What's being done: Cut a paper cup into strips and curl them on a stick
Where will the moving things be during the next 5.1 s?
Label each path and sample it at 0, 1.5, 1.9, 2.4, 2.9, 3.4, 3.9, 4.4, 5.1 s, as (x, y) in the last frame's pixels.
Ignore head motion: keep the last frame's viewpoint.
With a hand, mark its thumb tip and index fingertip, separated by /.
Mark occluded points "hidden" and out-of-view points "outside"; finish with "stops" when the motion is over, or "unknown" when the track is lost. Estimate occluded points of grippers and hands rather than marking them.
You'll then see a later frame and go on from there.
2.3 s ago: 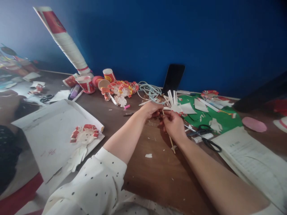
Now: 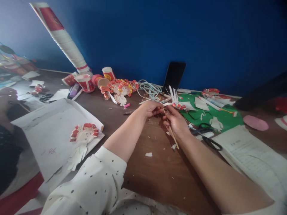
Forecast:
left hand: (163, 105)/(162, 104) (168, 104)/(164, 107) (167, 105)/(164, 107) (169, 104)/(164, 106) (166, 101)/(164, 106) (166, 105)/(165, 107) stops

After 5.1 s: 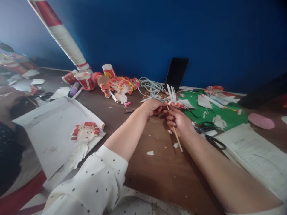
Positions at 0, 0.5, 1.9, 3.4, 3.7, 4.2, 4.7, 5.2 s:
thin wooden stick: (174, 129) (175, 128) (172, 128) (170, 131) (169, 133) (173, 128) stops
left hand: (170, 103)/(166, 105) (170, 103)/(167, 106) (168, 103)/(166, 105) (162, 97)/(160, 101) (161, 99)/(161, 102) (164, 103)/(164, 105) (162, 106)/(164, 106) (162, 104)/(164, 105)
right hand: (168, 112)/(168, 105) (168, 111)/(168, 104) (167, 110)/(169, 107) (164, 116)/(164, 113) (163, 117)/(162, 112) (165, 112)/(166, 107) (165, 112)/(167, 107) (164, 112)/(164, 108)

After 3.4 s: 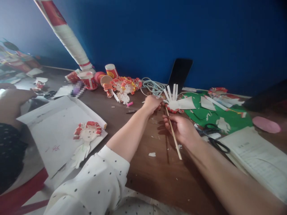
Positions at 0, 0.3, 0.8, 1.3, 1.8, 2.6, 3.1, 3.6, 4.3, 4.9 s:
paper cup piece cut into strips: (174, 105) (175, 104) (176, 105) (177, 104) (177, 104) (181, 102) (184, 102) (185, 103) stops
left hand: (164, 98)/(163, 102) (163, 100)/(164, 103) (166, 104)/(167, 106) (165, 107)/(167, 107) (164, 105)/(167, 106) (169, 103)/(168, 107) (168, 102)/(168, 106) (169, 104)/(170, 107) stops
right hand: (167, 118)/(166, 114) (165, 118)/(165, 113) (168, 113)/(169, 109) (168, 114)/(170, 108) (167, 113)/(167, 110) (167, 112)/(167, 111) (167, 111)/(169, 105) stops

